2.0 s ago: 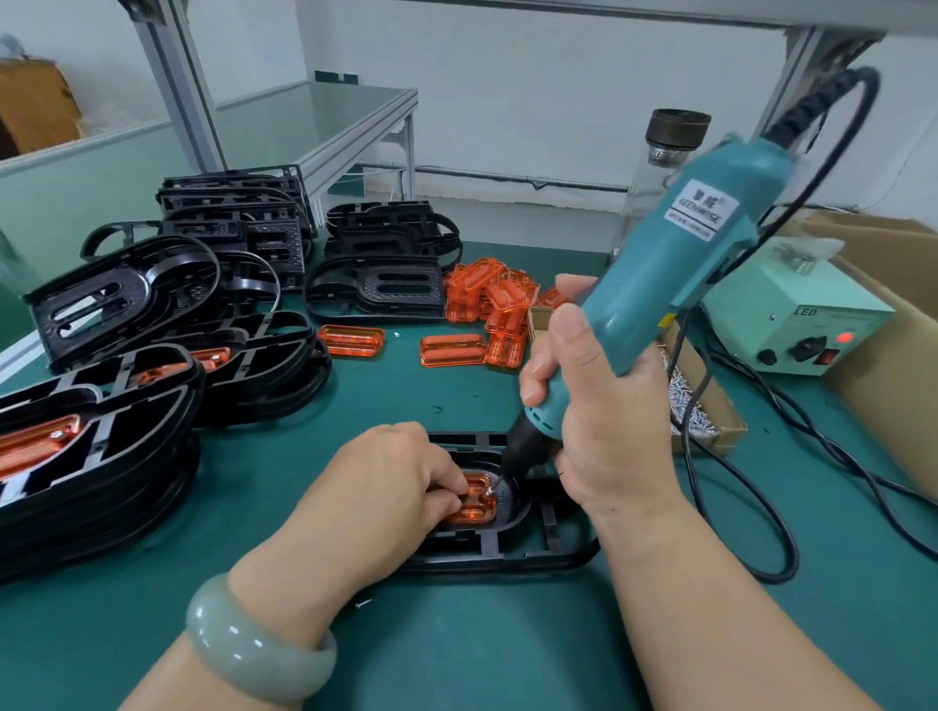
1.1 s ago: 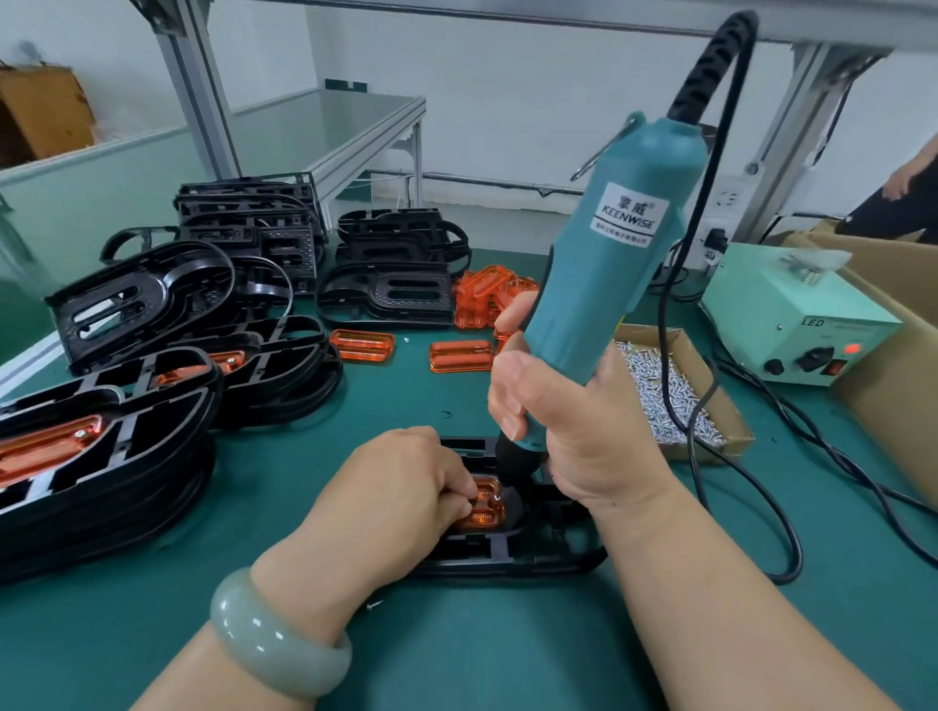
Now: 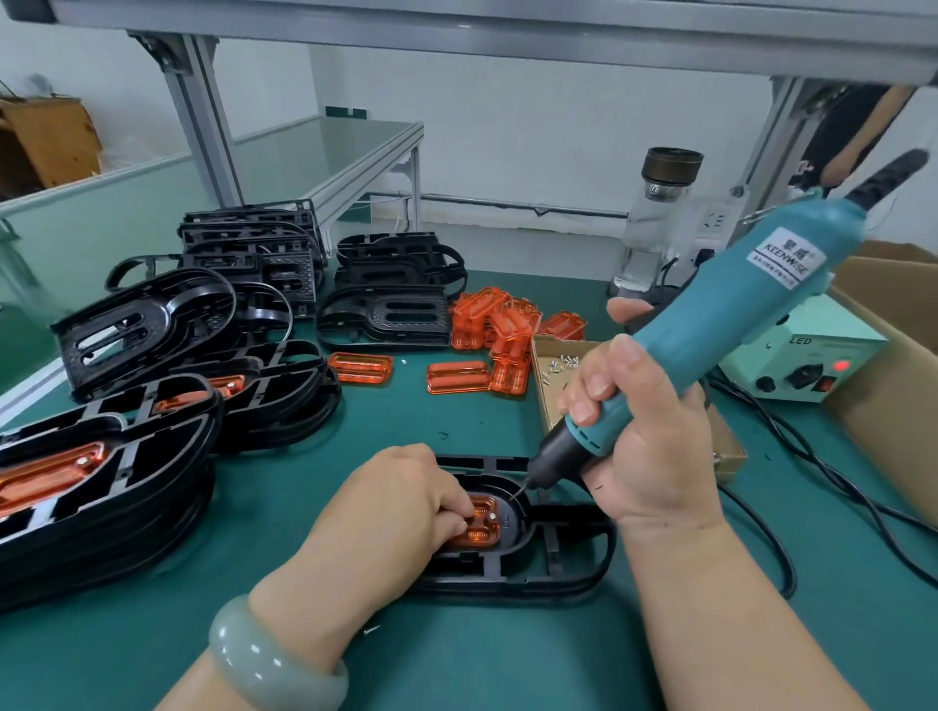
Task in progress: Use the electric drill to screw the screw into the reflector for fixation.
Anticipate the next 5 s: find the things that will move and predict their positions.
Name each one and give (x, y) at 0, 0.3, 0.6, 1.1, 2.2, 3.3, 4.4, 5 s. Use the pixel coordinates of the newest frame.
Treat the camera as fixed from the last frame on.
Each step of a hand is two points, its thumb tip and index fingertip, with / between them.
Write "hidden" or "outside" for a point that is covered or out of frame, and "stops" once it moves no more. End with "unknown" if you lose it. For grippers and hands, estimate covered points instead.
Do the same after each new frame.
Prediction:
teal electric screwdriver: (703, 325) (737, 329) (750, 331) (750, 333) (743, 342) (749, 374) (745, 378) (740, 377)
left hand: (476, 505)/(489, 501) (481, 502)/(493, 496) (509, 433)/(515, 438) (563, 433)/(561, 423) (545, 357)/(540, 370) (509, 440)/(530, 452) (513, 440)/(526, 462) (478, 446)/(487, 418)
right hand: (599, 340)/(604, 308) (643, 334)/(647, 306) (662, 335)/(667, 305) (663, 337)/(663, 308) (664, 336)/(668, 307) (694, 331)/(697, 323) stops

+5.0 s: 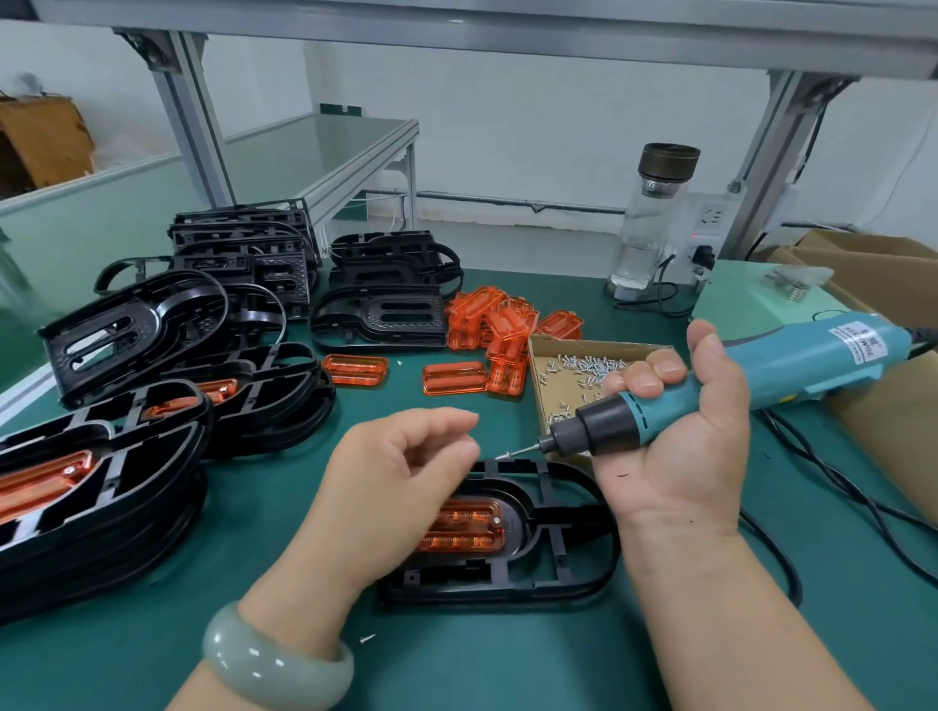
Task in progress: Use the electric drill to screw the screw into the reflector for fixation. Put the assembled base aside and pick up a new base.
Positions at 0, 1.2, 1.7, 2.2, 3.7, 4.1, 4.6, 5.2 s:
teal electric screwdriver: (740, 378) (651, 346) (617, 328) (515, 299) (719, 309) (768, 349) (789, 365) (735, 360)
black plastic base: (501, 537) (534, 540) (531, 539) (533, 542) (546, 538) (549, 538) (369, 356) (213, 307)
orange reflector: (460, 526) (499, 528) (499, 528) (497, 530) (501, 529) (506, 527) (331, 352) (180, 305)
small silver screw: (497, 525) (542, 524) hidden hidden (541, 527) (543, 523) hidden hidden
small silver screw: (503, 457) (466, 513) (460, 516) (457, 521) (460, 522) hidden hidden hidden
left hand: (474, 450)/(483, 422) (472, 538)/(476, 487) (475, 540)/(476, 490) (482, 546)/(495, 504) (476, 536)/(474, 483) (525, 469)/(529, 441) (364, 292)/(372, 284) (197, 258)/(217, 249)
right hand: (696, 336)/(692, 328) (561, 350)/(573, 332) (525, 351)/(534, 331) (425, 380)/(427, 327) (607, 330)/(619, 299) (684, 342)/(690, 320) (726, 336)/(737, 318) (670, 352)/(669, 323)

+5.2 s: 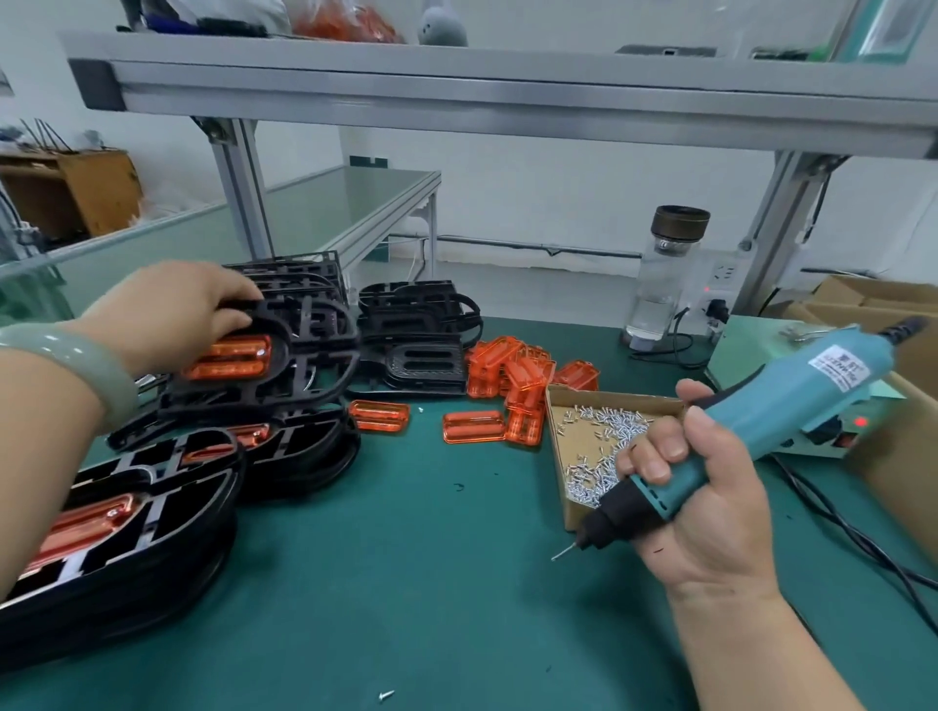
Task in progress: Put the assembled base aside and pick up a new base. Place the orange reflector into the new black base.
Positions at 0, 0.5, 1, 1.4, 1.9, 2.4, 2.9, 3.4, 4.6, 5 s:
teal electric screwdriver: (747, 425) (729, 428) (726, 431) (719, 432) (716, 426) (724, 427) (760, 434) (762, 436) (761, 434) (751, 435)
black plastic base: (256, 359) (254, 413) stops
orange reflector: (227, 358) (218, 427) stops
black plastic base: (410, 362) (410, 362) (410, 362) (410, 362) (412, 362) (477, 297) (451, 489) (454, 506) (476, 549) (476, 549)
left hand: (243, 312)/(260, 303) (237, 396)/(262, 370) (333, 350)/(355, 337) (437, 402)/(445, 383) (430, 392)/(435, 382) (463, 303)/(471, 302) (398, 498)/(420, 510) (373, 529)/(354, 567) (504, 440)/(495, 388) (479, 434)/(489, 422)
right hand: (684, 415)/(682, 386) (666, 414)/(662, 387) (661, 413)/(659, 387) (659, 415)/(655, 390) (653, 416)/(654, 393) (668, 417)/(662, 388) (697, 407)/(700, 389) (702, 406)/(709, 389) (711, 413)/(711, 390) (698, 412)/(695, 388)

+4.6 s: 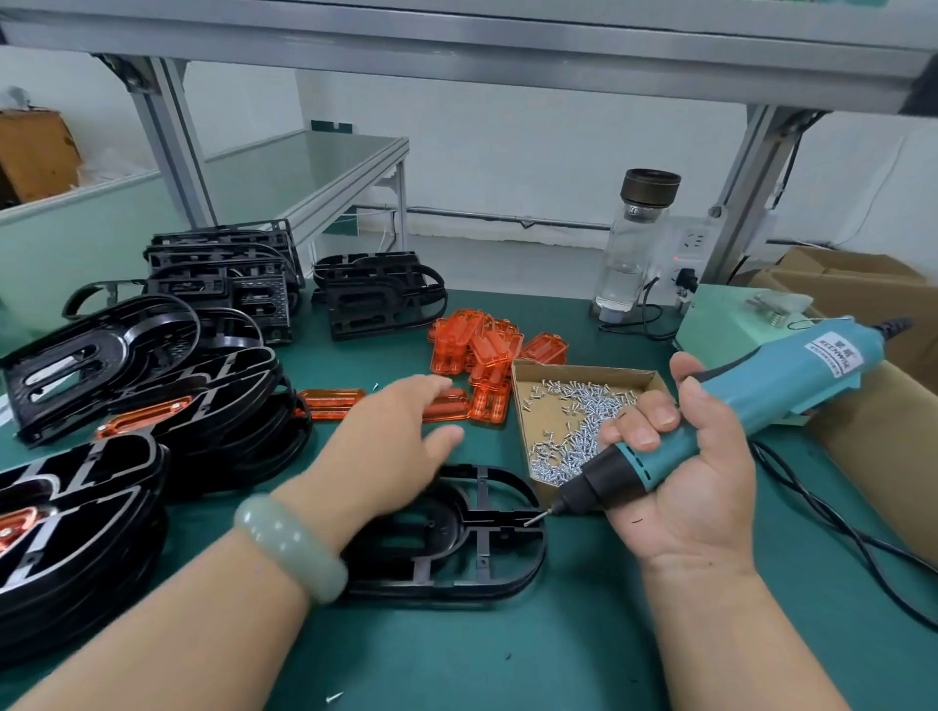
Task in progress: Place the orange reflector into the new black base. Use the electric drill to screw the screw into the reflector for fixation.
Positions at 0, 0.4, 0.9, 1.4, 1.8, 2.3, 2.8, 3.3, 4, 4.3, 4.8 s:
teal electric screwdriver: (728, 408) (718, 409) (710, 410) (709, 410) (706, 408) (704, 408) (708, 408) (719, 401) (733, 402) stops
black plastic base: (437, 537) (437, 537) (437, 537) (437, 537) (437, 537) (437, 537) (430, 534) (452, 566) (481, 594) stops
orange reflector: (444, 405) (445, 412) (460, 432) (441, 438) (391, 505) (391, 522) (395, 528) (415, 561) (442, 580) stops
left hand: (465, 420)/(456, 365) (441, 414)/(452, 401) (431, 419)/(482, 438) (422, 417)/(463, 432) (401, 471)/(405, 487) (407, 486)/(393, 490) (397, 510)/(408, 505) (416, 540)/(427, 533) (441, 504)/(441, 514) (571, 426)/(578, 420) (581, 424)/(575, 438)
right hand: (678, 387)/(678, 362) (665, 386)/(662, 360) (657, 388)/(653, 364) (652, 388)/(650, 362) (651, 390)/(647, 366) (649, 391)/(646, 365) (651, 389)/(650, 365) (661, 386)/(659, 361) (677, 382)/(676, 358) (678, 383)/(674, 355) (669, 377)/(672, 354)

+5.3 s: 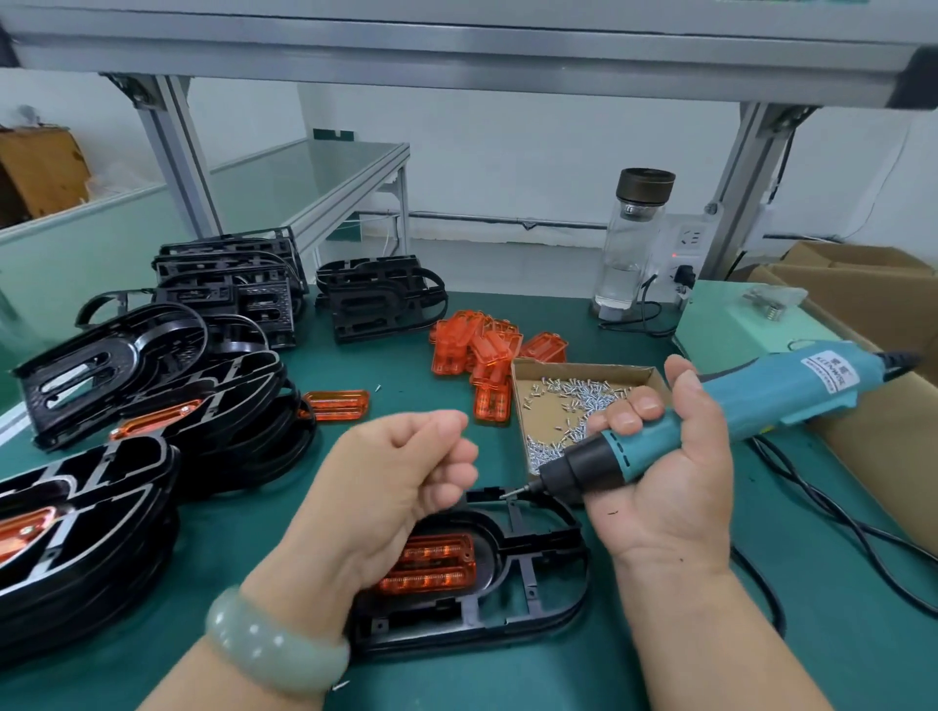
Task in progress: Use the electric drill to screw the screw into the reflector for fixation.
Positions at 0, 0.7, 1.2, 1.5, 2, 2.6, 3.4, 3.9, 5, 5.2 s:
teal electric screwdriver: (721, 410) (721, 424) (728, 419) (724, 416) (735, 403) (687, 385) (639, 349) (619, 354) (718, 371) (729, 376)
black plastic base: (472, 572) (472, 572) (472, 572) (472, 572) (470, 570) (503, 570) (503, 570) (504, 571) (513, 572) (513, 572)
orange reflector: (428, 564) (428, 564) (428, 564) (428, 564) (429, 563) (470, 564) stops
small silver screw: hidden (505, 485) (511, 485) (509, 492) (506, 505) (508, 549) (507, 556) stops
left hand: (459, 419)/(468, 430) (492, 470)/(512, 482) (499, 469)/(520, 509) (506, 478)/(520, 511) (444, 559)/(456, 532) (482, 541)/(500, 528) (481, 538)/(501, 524) (479, 541)/(497, 526) (477, 498)/(479, 505) (533, 418)/(544, 401)
right hand: (673, 369)/(670, 360) (686, 368)/(676, 380) (693, 366)/(685, 368) (683, 369)/(676, 364) (668, 364)/(671, 359) (604, 378)/(611, 362) (532, 401)/(529, 368) (511, 430)/(517, 404) (625, 382)/(624, 349) (647, 372)/(646, 345)

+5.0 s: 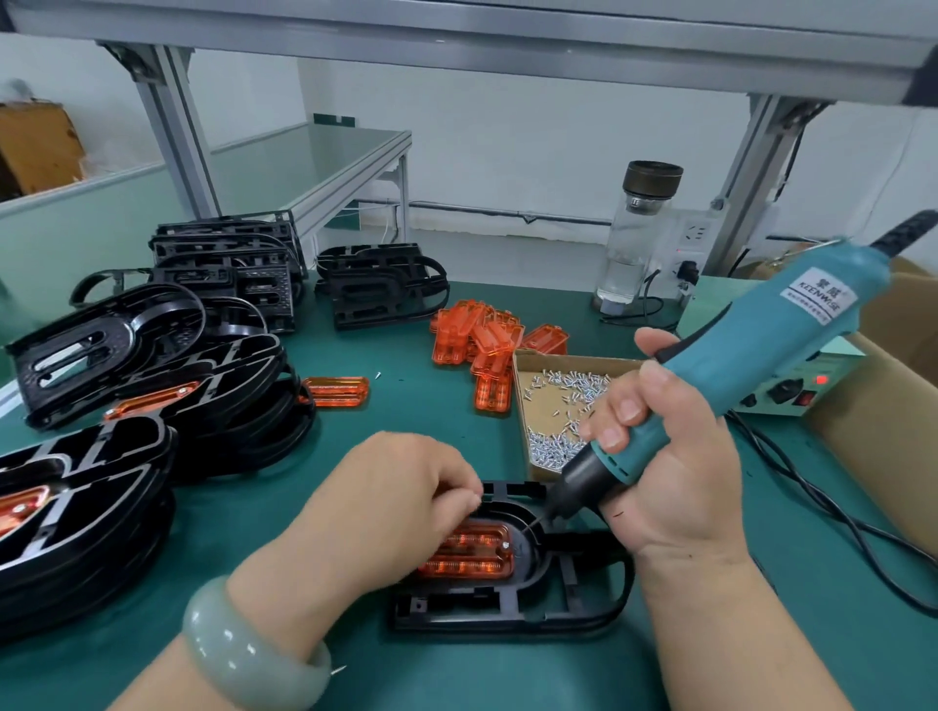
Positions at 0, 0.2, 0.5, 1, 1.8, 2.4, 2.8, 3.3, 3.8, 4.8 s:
teal electric screwdriver: (728, 364) (738, 369) (730, 368) (721, 368) (721, 409) (702, 417) (706, 414) (711, 410) (721, 406) (664, 370)
black plastic base: (510, 561) (510, 561) (510, 561) (510, 561) (510, 561) (510, 561) (510, 561) (510, 561) (510, 561) (543, 572)
orange reflector: (465, 551) (465, 551) (465, 551) (465, 551) (465, 551) (465, 551) (465, 551) (465, 551) (465, 551) (495, 562)
small silver screw: (506, 547) (506, 547) (506, 547) (506, 547) (506, 547) (506, 547) (506, 547) (506, 547) (506, 547) (548, 553)
small silver screw: hidden hidden hidden hidden hidden (498, 474) (496, 479) (499, 477) (490, 487) (469, 546)
left hand: (478, 487)/(480, 494) (537, 408)/(547, 392) (552, 442)/(546, 423) (569, 410)/(567, 434) (483, 497)/(471, 464) (482, 484)/(506, 488) (489, 489)/(508, 498) (484, 476)/(498, 499) (420, 521)/(431, 501) (481, 575)/(475, 522)
right hand: (633, 373)/(633, 340) (655, 364)/(655, 336) (645, 365)/(644, 336) (643, 369)/(637, 337) (677, 367)/(684, 354) (671, 365)/(674, 369) (670, 365)/(670, 363) (664, 367)/(672, 355) (673, 366)/(681, 355) (552, 389)/(571, 360)

